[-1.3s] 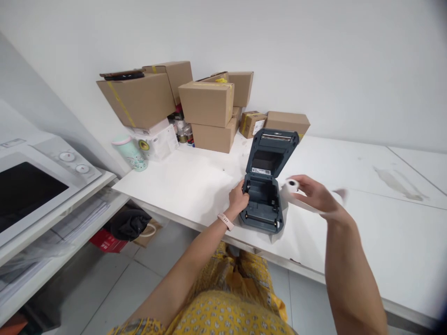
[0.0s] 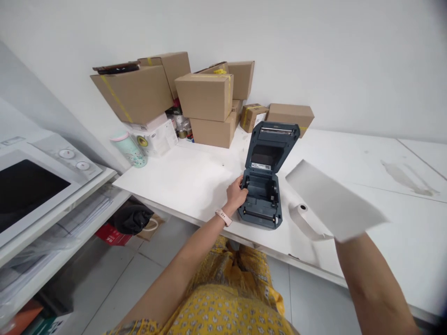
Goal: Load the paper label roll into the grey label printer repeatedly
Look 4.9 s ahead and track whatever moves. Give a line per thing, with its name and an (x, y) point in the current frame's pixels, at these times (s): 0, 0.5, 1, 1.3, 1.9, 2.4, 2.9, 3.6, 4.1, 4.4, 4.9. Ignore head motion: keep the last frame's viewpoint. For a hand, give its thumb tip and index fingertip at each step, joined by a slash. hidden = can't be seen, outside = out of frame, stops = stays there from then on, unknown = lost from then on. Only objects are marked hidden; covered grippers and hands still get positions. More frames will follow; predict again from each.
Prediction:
grey label printer: (263, 181) (263, 171) (262, 176) (262, 178) (263, 182) (264, 184) (264, 187) (263, 192) (263, 175) stops
large wide label roll: (281, 187) (259, 185) (259, 189) stops
left hand: (244, 191)/(246, 174) (243, 191)/(246, 174) (243, 190)/(246, 174) (243, 191)/(250, 172) (253, 226)/(264, 223) (251, 226)/(262, 228) (252, 236)/(259, 235) (253, 185)/(251, 167) (276, 222)/(294, 213) (279, 232)/(287, 224) (285, 218)/(295, 206)

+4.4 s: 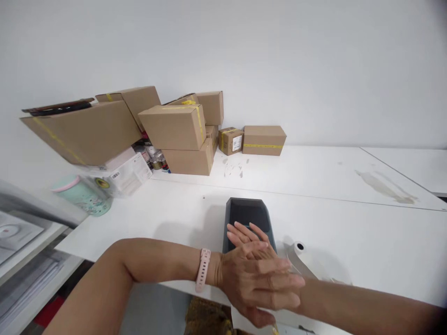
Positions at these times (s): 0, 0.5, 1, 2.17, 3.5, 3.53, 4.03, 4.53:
grey label printer: (248, 221) (246, 223) (248, 248) (246, 244) (247, 218) (247, 220) (246, 212) (244, 211)
left hand: (279, 328)/(287, 304) (283, 295)/(292, 271) (232, 311)/(236, 330) (227, 277)/(221, 249) (230, 224)/(227, 212) (230, 225)/(227, 212) (233, 230)/(225, 212) (224, 224)/(221, 213)
right hand: (253, 272)/(277, 262) (263, 252)/(257, 227) (273, 274)/(268, 247) (256, 272)/(249, 261) unknown

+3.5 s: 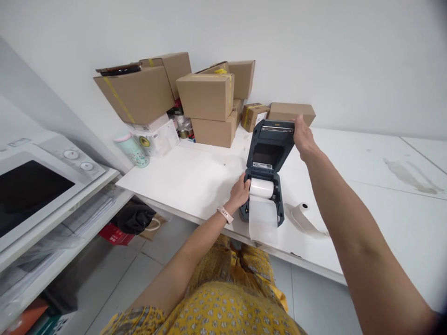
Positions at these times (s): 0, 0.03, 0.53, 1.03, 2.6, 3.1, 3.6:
large wide label roll: (261, 188) (261, 188) (260, 187) (260, 183) hidden (314, 185) (292, 180)
left hand: (249, 179)/(247, 172) (249, 179)/(247, 172) (252, 185)/(246, 173) (245, 177)/(242, 173) (259, 190)/(249, 174) stops

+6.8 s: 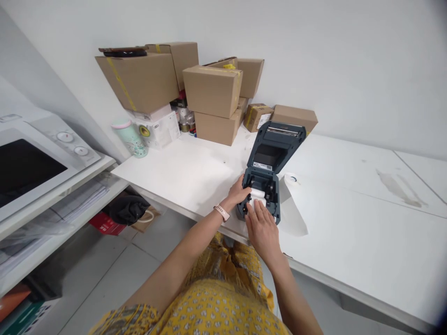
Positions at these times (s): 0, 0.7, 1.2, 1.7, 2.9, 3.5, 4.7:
grey label printer: (263, 177) (264, 180) (263, 187) (262, 193) (264, 194) (264, 191) (266, 181)
right hand: (248, 216)/(248, 204) (327, 143)/(322, 134) (308, 159)/(290, 152) (278, 219)/(269, 205) (288, 213)/(270, 209) (275, 206)/(264, 200) (310, 126)/(308, 112)

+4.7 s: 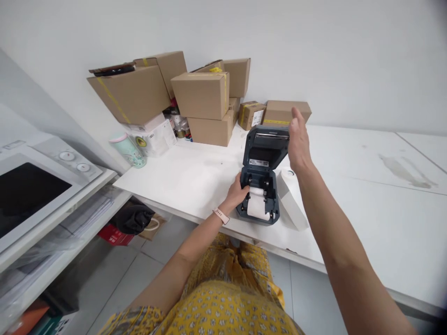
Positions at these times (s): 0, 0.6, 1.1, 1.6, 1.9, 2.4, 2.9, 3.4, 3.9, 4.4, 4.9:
grey label printer: (261, 179) (261, 172) (260, 173) (261, 175) (261, 175) (260, 175) (259, 176) (259, 170) (258, 170) (258, 174) (258, 174)
small narrow label roll: (256, 192) (254, 190) (262, 182) (315, 204) (310, 205) stops
large wide label roll: (287, 179) (287, 179) (287, 179) (287, 179) (287, 179) (287, 179) (288, 177) (252, 184) (252, 184) (257, 186) (257, 186)
right hand: (294, 120)/(292, 106) (258, 188)/(253, 189) (263, 186)/(259, 176) (306, 204)/(312, 199) (311, 214)/(322, 200) (291, 180)/(297, 162) (287, 175)/(292, 168) (254, 193)/(248, 179) (247, 191)/(245, 178) (246, 231)/(245, 210) (247, 234)/(246, 214)

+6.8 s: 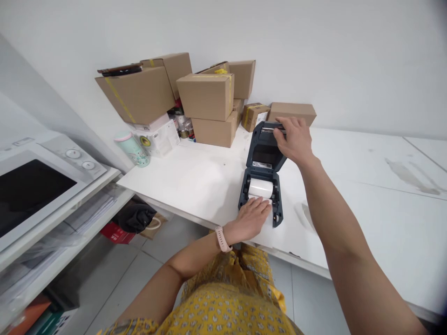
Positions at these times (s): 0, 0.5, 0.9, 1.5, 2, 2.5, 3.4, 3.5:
grey label printer: (263, 176) (263, 177) (264, 187) (264, 178) (264, 179) (264, 178) (262, 192) (261, 192)
left hand: (257, 216)/(273, 207) (268, 233)/(273, 215) (259, 247)/(268, 243) (277, 208)/(283, 195) unknown
right hand: (277, 130)/(276, 119) (276, 137)/(276, 127) (265, 215)/(261, 198) unknown

